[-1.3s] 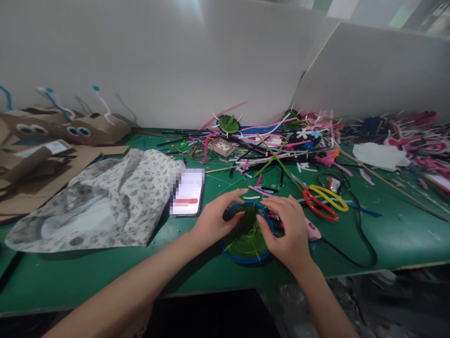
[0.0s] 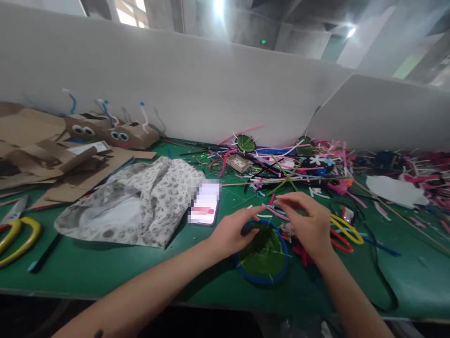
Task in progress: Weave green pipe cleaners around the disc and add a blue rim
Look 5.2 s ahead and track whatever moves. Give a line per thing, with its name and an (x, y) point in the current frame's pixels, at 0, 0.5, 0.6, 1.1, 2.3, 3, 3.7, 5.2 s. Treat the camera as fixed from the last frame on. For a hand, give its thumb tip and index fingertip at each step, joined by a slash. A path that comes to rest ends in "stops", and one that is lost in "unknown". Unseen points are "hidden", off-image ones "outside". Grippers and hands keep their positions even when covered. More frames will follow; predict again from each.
right hand: (280, 202)/(278, 199) (280, 193)/(285, 181) (279, 195)/(280, 188) (282, 196)/(275, 195) (282, 193)/(280, 180) (276, 204)/(276, 189) (275, 204)/(275, 198) (278, 205)/(277, 189)

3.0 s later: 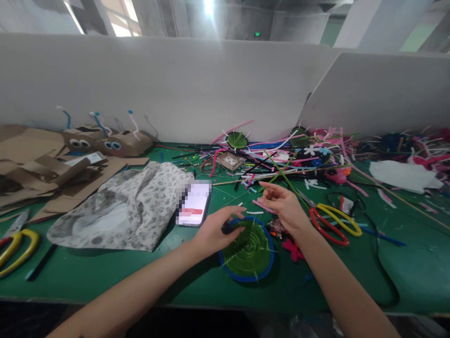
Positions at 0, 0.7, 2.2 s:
right hand: (258, 201)/(261, 185) (257, 201)/(259, 194) (260, 202)/(260, 185)

